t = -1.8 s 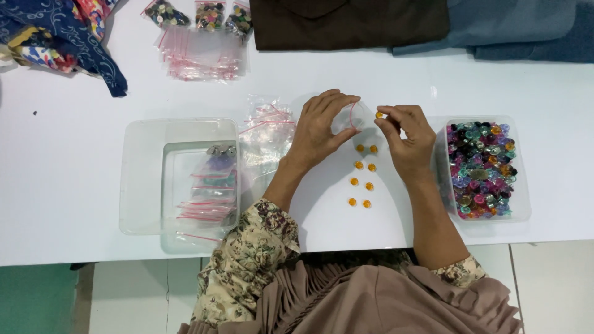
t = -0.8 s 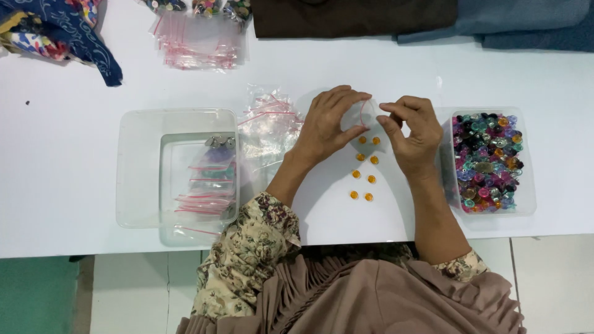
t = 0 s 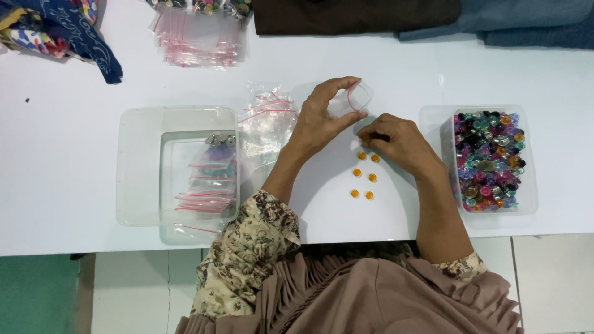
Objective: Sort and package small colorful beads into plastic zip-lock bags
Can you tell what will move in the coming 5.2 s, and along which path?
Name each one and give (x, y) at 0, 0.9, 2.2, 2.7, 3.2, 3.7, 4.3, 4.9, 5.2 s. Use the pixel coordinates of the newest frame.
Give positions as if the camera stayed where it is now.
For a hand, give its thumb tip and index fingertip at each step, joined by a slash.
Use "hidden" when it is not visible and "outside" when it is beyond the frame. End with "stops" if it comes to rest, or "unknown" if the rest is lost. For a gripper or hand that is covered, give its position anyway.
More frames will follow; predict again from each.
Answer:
small clear zip-lock bag: (357, 97) (368, 110) (369, 109) (371, 109) (368, 112) (369, 111) stops
orange bead: (364, 141) (377, 113) hidden hidden hidden hidden hidden hidden hidden
orange bead: (361, 156) (361, 156) (357, 161) (410, 111) (393, 105) (384, 110) hidden hidden hidden
left hand: (364, 116)/(356, 81) (373, 127)/(372, 92) (372, 126)/(369, 92) (376, 127)/(373, 93) (372, 128)/(372, 93) (372, 129)/(372, 93) (374, 130)/(375, 94) stops
right hand: (362, 143)/(360, 133) (382, 114)/(384, 100) (358, 161)/(357, 153) (406, 115)/(412, 104) (391, 107)/(396, 97) (388, 110)/(394, 97) (392, 108)/(394, 99) (372, 181)/(372, 161) (358, 178)/(357, 166)

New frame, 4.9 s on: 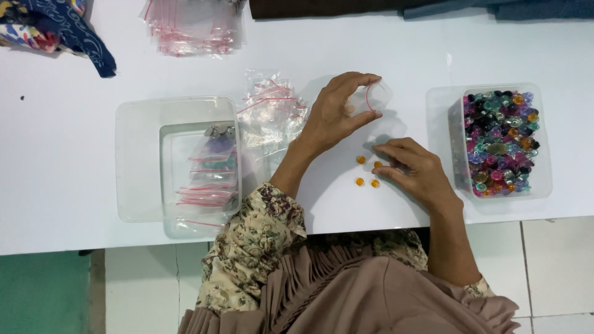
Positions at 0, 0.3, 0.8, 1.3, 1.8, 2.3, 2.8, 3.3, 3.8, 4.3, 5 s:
orange bead: (361, 160) (362, 160) (408, 117) (391, 96) hidden hidden hidden hidden hidden hidden hidden
orange bead: (359, 181) (359, 181) (359, 181) (359, 181) (359, 181) (359, 181) (360, 184) (397, 124) (403, 91) hidden hidden
left hand: (378, 116)/(377, 78) (380, 116)/(379, 78) (378, 115)/(377, 78) (379, 115)/(377, 78) (379, 115)/(377, 78) (378, 116)/(378, 80) (382, 117)/(380, 80) (380, 116)/(378, 80) (381, 116)/(378, 80) (382, 115)/(378, 77) (370, 89)/(380, 69)
right hand: (375, 169)/(376, 148) (361, 166)/(360, 154) (403, 125)/(407, 109) (393, 96)/(397, 81) (391, 92)/(396, 77) (393, 135)/(395, 122) (360, 189)/(355, 175) (392, 127)/(394, 114) (397, 93)/(404, 79) (391, 93)/(399, 79) (401, 87)/(402, 72)

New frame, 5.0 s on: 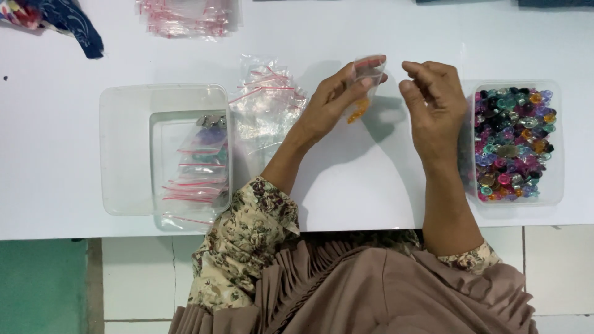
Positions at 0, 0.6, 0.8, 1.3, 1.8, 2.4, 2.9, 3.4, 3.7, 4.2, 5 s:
small clear zip-lock bag: (366, 88) (369, 90) (390, 78) (399, 77) (400, 84) (399, 85) (396, 88) (392, 74) (392, 73) (386, 74) (384, 87)
left hand: (370, 82)/(383, 60) (371, 79)/(391, 67) (384, 105)/(383, 88) (383, 115)/(379, 97) (382, 122)/(378, 106) (385, 123)/(378, 113) (384, 117)/(371, 108) (380, 100)/(378, 95) (380, 95)/(379, 93) (376, 86)/(378, 85) (376, 94)/(374, 99)
right hand: (404, 81)/(407, 63) (370, 99)/(374, 94) (390, 82)/(394, 91) (390, 83)/(389, 83) (382, 91)/(386, 93) (382, 90)/(388, 101) (380, 92)/(382, 95) (392, 87)/(389, 91) (388, 89)/(392, 93) (389, 88)/(391, 85) (383, 93)/(386, 94)

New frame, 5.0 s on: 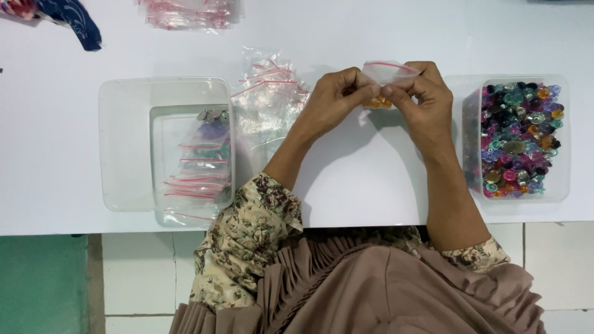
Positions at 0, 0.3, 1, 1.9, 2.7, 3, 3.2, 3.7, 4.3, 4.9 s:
small clear zip-lock bag: (386, 82) (390, 70) (391, 74) (396, 72) (390, 72) (392, 73) (393, 74) (399, 83) (402, 91) (395, 71)
left hand: (378, 89)/(375, 94) (379, 85)/(372, 94) (377, 86)/(370, 97) (383, 94)/(381, 87) (384, 88)/(379, 86) (386, 91)/(382, 88) (387, 92)/(384, 90) (392, 100)/(389, 99) (387, 109)/(380, 108) (393, 88)/(389, 86)
right hand: (385, 88)/(388, 89) (389, 84)/(390, 91) (384, 88)/(386, 92) (390, 84)/(393, 84) (390, 82)/(390, 86) (387, 83)/(389, 85) (405, 73)/(403, 77) (411, 71)/(411, 81) (381, 95)/(386, 93) (390, 83)/(390, 81)

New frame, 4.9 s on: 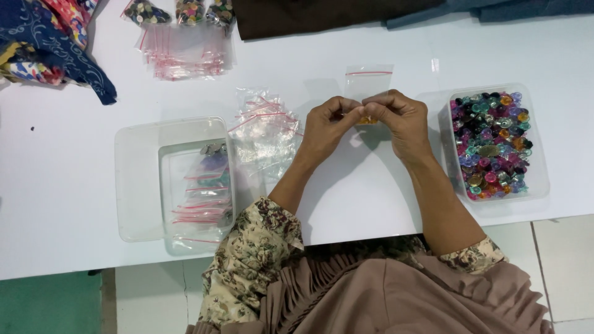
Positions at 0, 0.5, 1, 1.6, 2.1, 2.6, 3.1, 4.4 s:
small clear zip-lock bag: (368, 95) (374, 101) (375, 102) (367, 107) (371, 106) (370, 111) stops
right hand: (366, 106)/(366, 104) (371, 102)/(371, 101) (381, 94)/(383, 95) (372, 103)/(376, 100) (382, 97)/(384, 97) (381, 99)/(381, 95) (368, 106)/(371, 105) (348, 121)/(352, 116)

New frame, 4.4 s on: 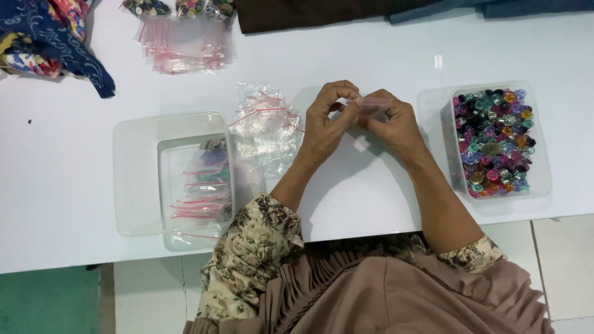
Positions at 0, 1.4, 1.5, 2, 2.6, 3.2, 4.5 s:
small clear zip-lock bag: (369, 109) (365, 108) (365, 109) (342, 123) (200, 160) (183, 150) (203, 146)
left hand: (361, 99)/(359, 97) (357, 100)/(356, 99) (360, 103)/(356, 101) (340, 118)/(340, 109) (163, 185)/(166, 170) (191, 171)/(193, 166) (220, 185)/(219, 173)
right hand: (350, 118)/(354, 113) (370, 102)/(372, 95) (371, 102)/(373, 97) (364, 109)/(371, 105) (208, 141)/(215, 141) (179, 139)/(182, 139) (257, 161)/(254, 155)

